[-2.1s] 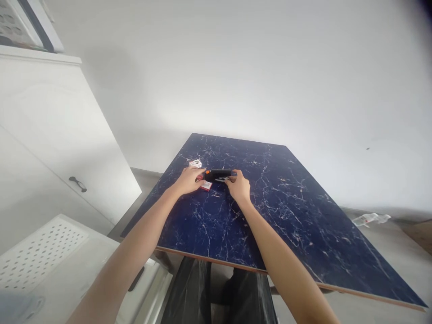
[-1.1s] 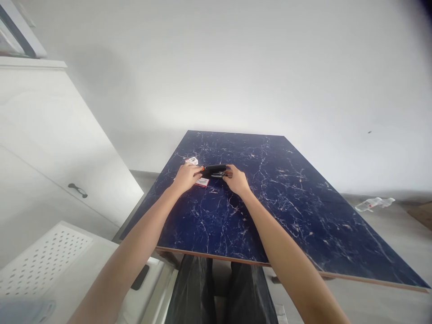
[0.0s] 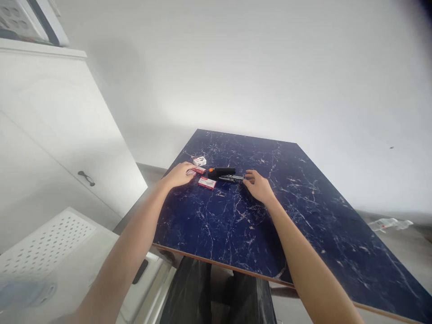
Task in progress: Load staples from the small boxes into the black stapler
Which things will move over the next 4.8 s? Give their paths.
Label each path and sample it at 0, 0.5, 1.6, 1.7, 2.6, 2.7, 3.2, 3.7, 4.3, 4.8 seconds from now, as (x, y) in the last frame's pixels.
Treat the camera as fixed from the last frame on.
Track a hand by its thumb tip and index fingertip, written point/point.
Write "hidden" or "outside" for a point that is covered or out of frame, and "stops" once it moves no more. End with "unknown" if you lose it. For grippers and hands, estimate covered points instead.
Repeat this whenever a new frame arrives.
black stapler with orange tip: (223, 174) (221, 176) (245, 184) (245, 185) (241, 179) stops
small white box with black picture: (199, 161) (199, 161) (209, 164) (213, 170) (231, 190) (230, 190) (239, 183) (223, 188) (231, 190) (231, 190)
red and white staple box: (207, 183) (207, 183) (207, 183) (207, 183) (225, 213) (228, 215) (233, 219) stops
red and white staple box: (199, 170) (200, 173) (209, 182) (209, 182) (225, 202) (228, 204) (229, 205) (228, 204) (238, 186) (239, 187)
red and white staple box: hidden hidden (189, 182) (190, 184) (205, 205) (208, 208) (210, 204) stops
left hand: (194, 174)/(199, 168) (199, 174)/(197, 172) (211, 170)/(211, 162) (214, 174)/(215, 168) (219, 200)/(219, 193) (223, 199)/(220, 194) (230, 179)/(236, 175) (220, 187)/(220, 184) (233, 184)/(237, 179) (229, 185)/(235, 179)
right hand: (245, 180)/(245, 172) (238, 186)/(237, 176) (267, 195)/(264, 187) (267, 196)/(263, 187) (236, 196)/(236, 187) (234, 197)/(235, 190) (243, 189)/(240, 178) (234, 206)/(237, 204) (243, 190)/(242, 186) (244, 189)/(242, 183)

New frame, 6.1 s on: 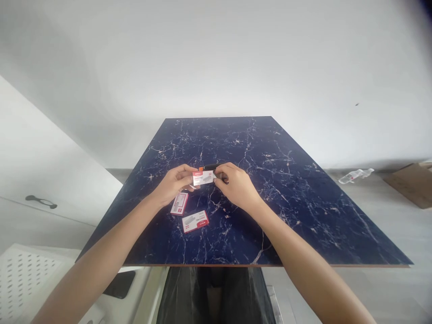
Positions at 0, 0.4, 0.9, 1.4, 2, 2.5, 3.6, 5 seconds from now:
red and white staple box: (203, 177) (202, 177) (198, 171) (195, 170) (198, 174) (200, 177) (200, 200) (200, 200)
left hand: (196, 177)/(197, 173) (196, 174)/(197, 171) (193, 170)/(193, 166) (193, 172)/(194, 165) (197, 175)/(199, 169) (200, 178)/(201, 171) (197, 177)/(199, 176) (196, 177)/(199, 165)
right hand: (218, 179)/(214, 178) (217, 179)/(217, 179) (225, 162)/(225, 168) (221, 164)/(225, 163) (213, 173)/(217, 171) (213, 175)/(217, 173) (245, 163)/(239, 160) (237, 178)/(235, 175)

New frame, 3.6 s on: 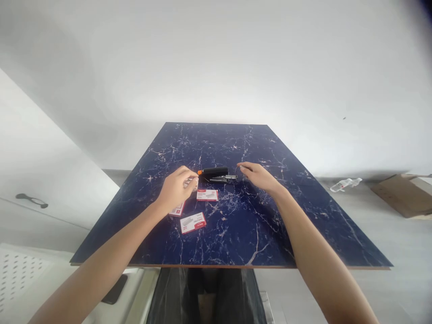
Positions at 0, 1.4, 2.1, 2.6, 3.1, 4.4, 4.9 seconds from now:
black stapler with orange tip: (215, 175) (209, 175) (208, 175) (211, 180) (204, 182) stops
small white box with black picture: (191, 184) (191, 184) (191, 184) (196, 195) (200, 195) (208, 175) (208, 175)
red and white staple box: (207, 194) (207, 194) (207, 194) (207, 194) (208, 213) (200, 201) (206, 195)
left hand: (197, 179)/(198, 178) (196, 179)/(199, 168) (199, 177)/(200, 167) (203, 203)/(210, 185) (204, 205)/(211, 184) (209, 199)/(214, 189) (211, 190)/(215, 186)
right hand: (242, 167)/(237, 165) (235, 181)/(232, 178) (227, 185)/(226, 180) (228, 184)/(237, 188) (219, 216)/(220, 209) (210, 212)/(211, 190) (211, 210)/(210, 193)

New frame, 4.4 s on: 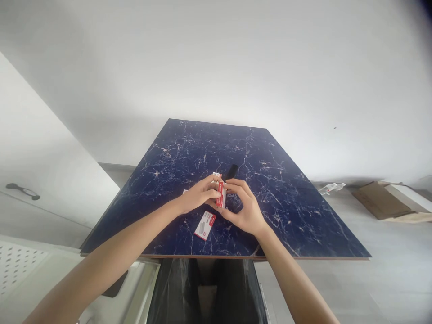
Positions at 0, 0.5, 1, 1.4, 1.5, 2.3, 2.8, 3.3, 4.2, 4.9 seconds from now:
black stapler with orange tip: (232, 173) (232, 173) (230, 180) (232, 177) (233, 179) (229, 183) (226, 184) (230, 186) (235, 185) (235, 184)
red and white staple box: (205, 225) (205, 225) (205, 225) (205, 225) (205, 225) (205, 225) (205, 225) (205, 225) (209, 221) (218, 185)
red and white staple box: (221, 195) (222, 191) (211, 194) (215, 178) (214, 178) (216, 189) (216, 191) (219, 196) stops
red and white staple box: (186, 192) (186, 192) (186, 192) (186, 192) (186, 192) (186, 192) (186, 192) (206, 190) (232, 194) (232, 194)
left hand: (222, 195)/(225, 186) (223, 186)/(225, 184) (218, 193)/(219, 189) (219, 181)/(218, 172) (218, 181)/(214, 173) (219, 200)/(217, 187) (212, 196)/(212, 183) (206, 199)/(211, 179) (204, 233)/(221, 209) (222, 166)/(227, 168)
right hand: (220, 207)/(223, 187) (222, 205)/(222, 189) (225, 183)/(236, 165) (226, 187)/(233, 166) (224, 190)/(232, 166) (225, 195)/(229, 170) (226, 196)/(229, 171) (231, 184)/(231, 171) (237, 181)/(237, 169) (240, 179)/(239, 168)

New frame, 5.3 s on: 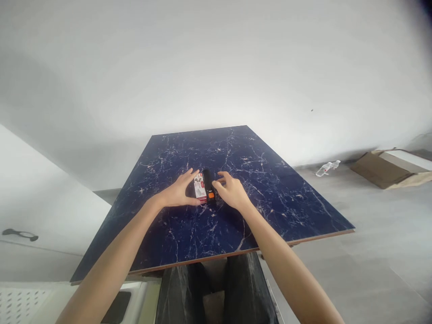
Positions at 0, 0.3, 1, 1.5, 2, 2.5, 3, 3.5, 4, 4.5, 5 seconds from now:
black stapler with orange tip: (209, 185) (212, 180) (279, 160) (276, 165) (276, 165) (276, 165) (276, 165) (276, 165) (276, 165) (276, 165) (258, 163)
small white box with black picture: (198, 178) (203, 179) (263, 159) (261, 162) (261, 162) (261, 162) (261, 162) (261, 162) (261, 162) (261, 162) (246, 164)
red and white staple box: (200, 190) (203, 189) (269, 167) (268, 169) (268, 169) (268, 169) (268, 169) (268, 169) (268, 169) (268, 169) (251, 170)
red and white staple box: (202, 202) (205, 200) (271, 176) (269, 177) (269, 177) (269, 177) (269, 177) (269, 177) (269, 177) (269, 177) (253, 180)
red and white staple box: (201, 198) (205, 197) (272, 173) (269, 174) (269, 174) (269, 174) (269, 174) (269, 174) (269, 174) (269, 174) (253, 177)
left hand: (200, 201)/(200, 171) (206, 203)/(209, 173) (274, 180)/(264, 153) (208, 180)/(209, 169) (203, 188)/(202, 178) (204, 190)/(202, 174) (202, 185)/(198, 172) (200, 184)/(196, 170) (200, 187)/(196, 176) (161, 173)/(164, 167) (161, 177)/(162, 170)
right hand: (216, 181)/(216, 173) (212, 191)/(213, 186) (279, 164)/(278, 163) (206, 181)/(206, 166) (203, 181)/(203, 178) (205, 190)/(210, 172) (208, 187)/(211, 170) (213, 182)/(214, 169) (215, 184)/(216, 171) (288, 159)/(293, 156) (258, 164)/(262, 159)

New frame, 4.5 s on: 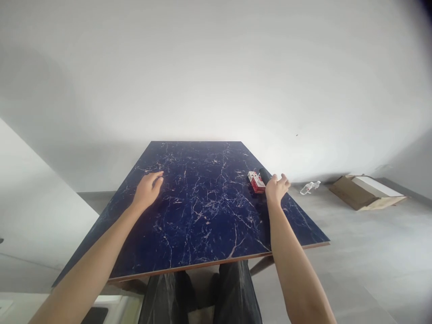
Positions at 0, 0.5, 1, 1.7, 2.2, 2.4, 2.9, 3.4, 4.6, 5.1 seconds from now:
black stapler with orange tip: (265, 176) (250, 177) (185, 180) (162, 184) stops
small white box with black picture: (252, 176) (239, 177) (180, 176) (159, 177) stops
red and white staple box: (259, 183) (244, 183) (175, 184) (146, 186) (148, 184) (147, 185) (145, 187) (138, 175) (170, 196) (171, 193)
red and white staple box: (259, 191) (245, 193) (175, 195) hidden hidden hidden hidden (147, 195) stops
red and white staple box: (259, 188) (245, 190) (175, 191) hidden hidden hidden hidden (148, 189) (148, 187) (140, 186)
left hand: (161, 179)/(164, 173) (160, 182)/(162, 175) (157, 183)/(160, 180) (156, 190)/(159, 181) (153, 192)/(157, 183) (154, 192)/(157, 184) (150, 193)/(154, 181) (140, 180)/(141, 173) (147, 191)/(149, 180) (138, 188)/(139, 184)
right hand: (276, 176)/(280, 173) (250, 178)/(253, 174) (181, 180)/(188, 175) (176, 187)/(168, 176) (178, 187)/(171, 175) (177, 186)/(172, 175) (177, 184)/(176, 171) (181, 185)/(179, 176) (177, 198)/(172, 190) (178, 197)/(174, 190)

